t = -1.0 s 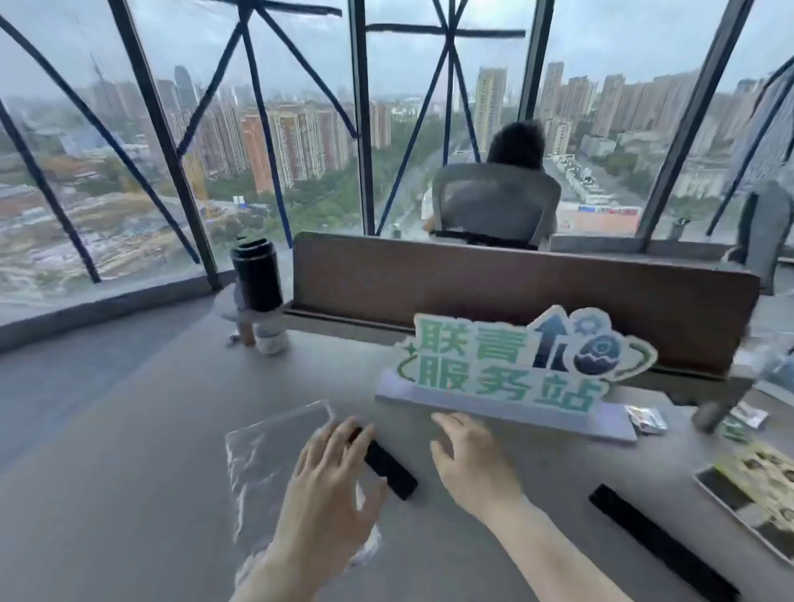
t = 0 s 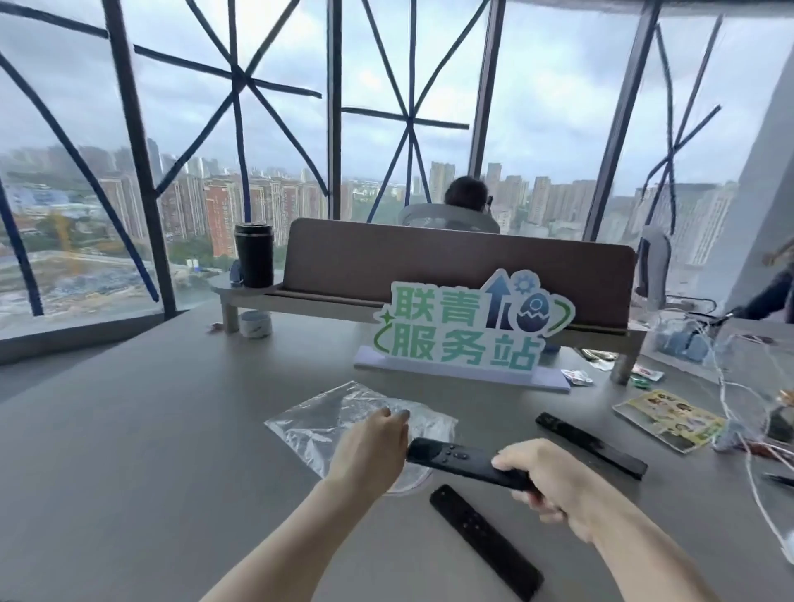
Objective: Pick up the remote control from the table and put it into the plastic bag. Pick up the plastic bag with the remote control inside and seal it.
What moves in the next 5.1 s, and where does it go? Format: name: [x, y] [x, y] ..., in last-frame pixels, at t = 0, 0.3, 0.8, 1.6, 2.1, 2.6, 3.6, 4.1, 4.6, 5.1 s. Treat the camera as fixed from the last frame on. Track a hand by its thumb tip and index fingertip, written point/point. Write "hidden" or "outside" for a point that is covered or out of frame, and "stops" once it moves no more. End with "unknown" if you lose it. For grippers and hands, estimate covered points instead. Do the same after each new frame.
clear plastic zip bag: [347, 428] [372, 445] [382, 459] [396, 457] [395, 462] [397, 464] [376, 472] [380, 407] [399, 464] [385, 459]
black remote control: [471, 463] [427, 490] [433, 504] [433, 504] [433, 504] [433, 504] hidden hidden hidden hidden
long black remote control: [591, 446] [591, 446] [591, 446] [591, 446] [584, 442] [578, 498] hidden hidden hidden hidden
left hand: [400, 421]/[403, 419] [414, 433]/[410, 449] [403, 432]/[412, 431] [438, 427]/[440, 437] [427, 442]/[421, 465] [434, 441]/[425, 467] [355, 529]/[375, 480] [297, 341]/[301, 336] [299, 338]/[297, 339] [335, 342]/[335, 350]
right hand: [498, 467]/[520, 476] [454, 466]/[445, 480] [494, 553]/[521, 559] [559, 471]/[541, 466] [597, 470]/[616, 475] [626, 544]/[640, 546] [461, 476]/[454, 465] [446, 335]/[431, 330] [460, 316]/[450, 329] [358, 333]/[362, 344]

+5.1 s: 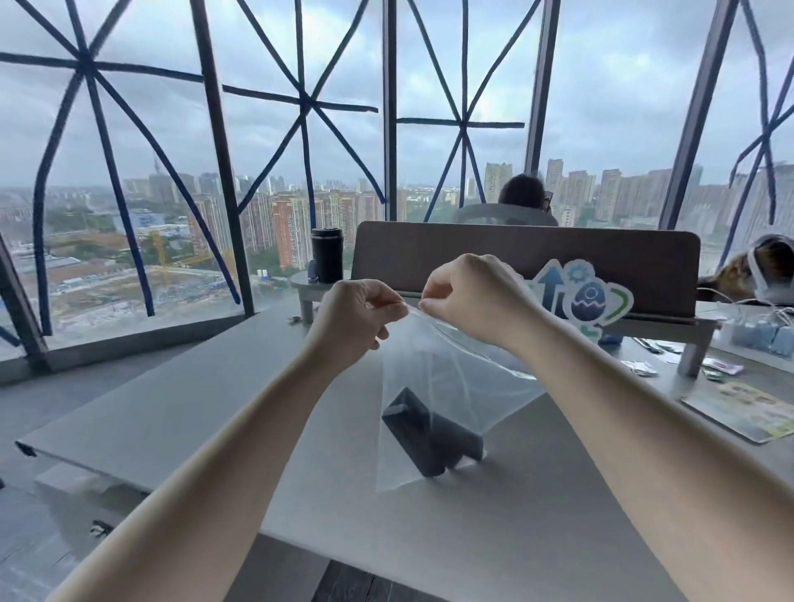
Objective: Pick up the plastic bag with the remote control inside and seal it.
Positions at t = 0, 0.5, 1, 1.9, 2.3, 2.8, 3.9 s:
clear plastic zip bag: [444, 395] [435, 394] [435, 390] [428, 392] [415, 382] [384, 376] [345, 311]
left hand: [404, 309]/[404, 312] [402, 300]/[402, 305] [409, 288]/[411, 289] [399, 287]/[403, 293] [370, 278]/[374, 281] [320, 276]/[326, 278] [295, 293]/[298, 294]
right hand: [422, 299]/[425, 309] [435, 290]/[425, 303] [419, 297]/[420, 302] [411, 293]/[414, 302] [438, 291]/[437, 305] [459, 306]/[463, 322] [374, 300]/[380, 308]

